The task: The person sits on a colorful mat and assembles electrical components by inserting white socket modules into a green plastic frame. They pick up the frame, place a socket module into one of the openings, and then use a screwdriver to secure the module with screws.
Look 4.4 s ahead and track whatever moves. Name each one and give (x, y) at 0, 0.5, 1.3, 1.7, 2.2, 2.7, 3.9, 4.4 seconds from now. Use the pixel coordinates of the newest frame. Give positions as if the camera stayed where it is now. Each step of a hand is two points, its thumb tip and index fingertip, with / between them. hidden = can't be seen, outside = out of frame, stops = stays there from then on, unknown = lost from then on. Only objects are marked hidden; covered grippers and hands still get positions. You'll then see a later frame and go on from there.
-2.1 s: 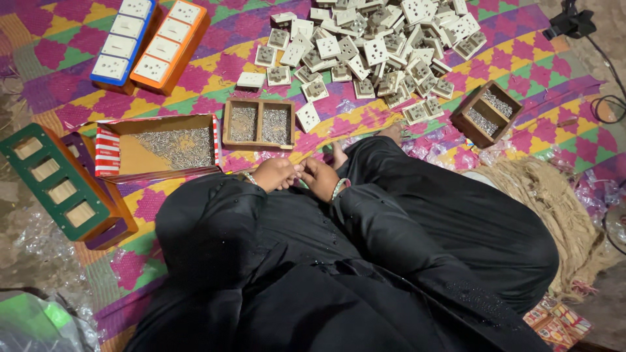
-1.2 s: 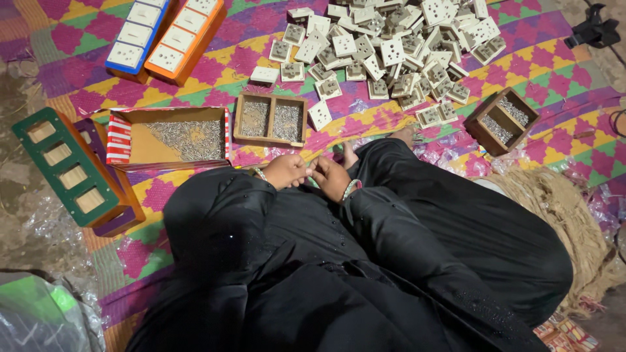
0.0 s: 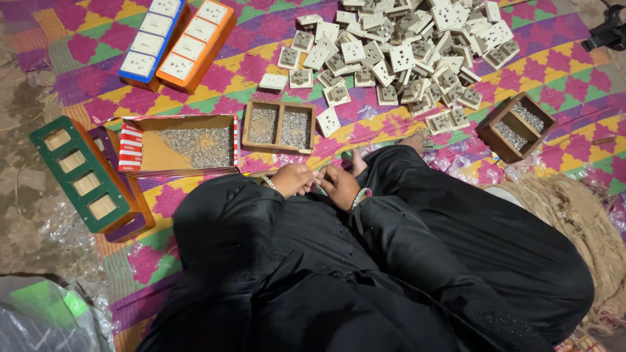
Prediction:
left hand: (317, 175)/(311, 183) (317, 177)/(312, 184) (319, 180)/(314, 184) (318, 179)/(313, 187) (316, 180)/(313, 184) (314, 179)/(311, 187) (307, 179)/(309, 184) (289, 171)/(285, 179)
right hand: (317, 181)/(323, 179) (319, 183)/(323, 180) (320, 183)/(322, 182) (319, 183)/(323, 183) (318, 183)/(322, 182) (317, 185)/(321, 184) (315, 187)/(321, 186) (315, 193)/(319, 192)

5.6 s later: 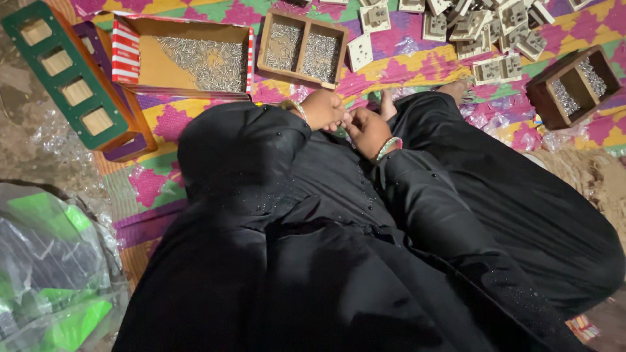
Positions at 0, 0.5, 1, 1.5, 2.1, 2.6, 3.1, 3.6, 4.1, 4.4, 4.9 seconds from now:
small metal screws and terminal pieces: (346, 119) (357, 118) (356, 115) (359, 110) (352, 108) stops
left hand: (347, 114)/(343, 120) (275, 66)/(270, 66) (350, 120)/(348, 108) (352, 118)/(351, 112) (349, 107)/(347, 112) (345, 103)/(346, 111) (352, 109)/(347, 110) (352, 108)/(346, 111) (348, 101)/(346, 112) (349, 103)/(346, 109) (350, 106)/(346, 110)
right hand: (346, 125)/(353, 122) (356, 127)/(355, 117) (356, 116)/(348, 113) (354, 111)/(347, 107) (351, 111)/(352, 109) stops

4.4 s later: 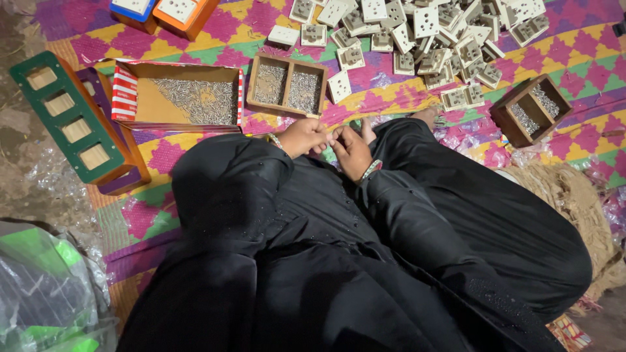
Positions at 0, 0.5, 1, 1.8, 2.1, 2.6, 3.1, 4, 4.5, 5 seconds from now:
left hand: (329, 136)/(326, 141) (330, 138)/(326, 142) (326, 134)/(323, 145) (328, 138)/(326, 145) (325, 136)/(322, 145) (329, 144)/(321, 146) (327, 141)/(321, 147) (326, 141)/(320, 147) (315, 137)/(314, 145) (322, 145)/(321, 150)

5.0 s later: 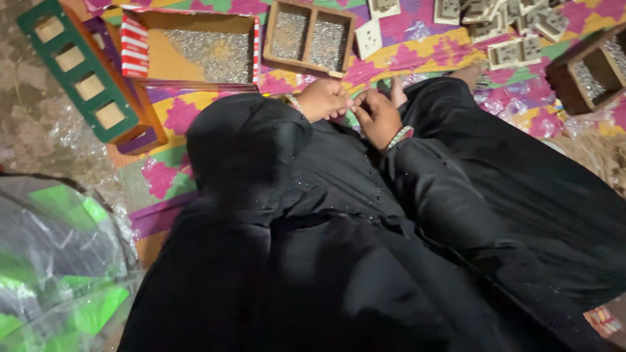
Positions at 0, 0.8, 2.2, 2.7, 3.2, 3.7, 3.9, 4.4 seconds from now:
left hand: (349, 101)/(347, 106) (241, 37)/(244, 35) (350, 107)/(344, 105) (345, 109)/(340, 107) (347, 102)/(341, 110) stops
right hand: (353, 109)/(359, 106) (365, 113)/(362, 99) (351, 105)/(346, 110) (348, 108)/(345, 112) (350, 107)/(353, 109) stops

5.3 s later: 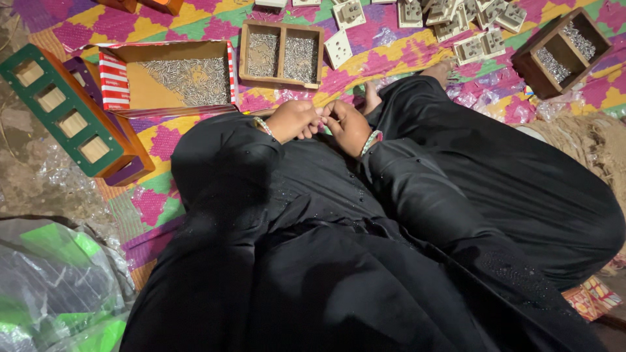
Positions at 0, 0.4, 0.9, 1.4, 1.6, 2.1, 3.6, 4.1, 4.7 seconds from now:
left hand: (321, 112)/(319, 123) (321, 113)/(317, 121) (322, 111)/(315, 124) (320, 112)/(316, 123) (318, 111)/(315, 122) (316, 117)/(314, 124) (305, 141)/(304, 145) (287, 124)/(288, 127) (278, 134)/(279, 137)
right hand: (324, 118)/(327, 116) (323, 119)/(327, 114) (323, 119)/(327, 115) (323, 119)/(328, 118) (324, 119)/(328, 116) (321, 121)/(325, 117) (358, 150)/(359, 142) (365, 138)/(367, 130) (371, 128)/(374, 119)

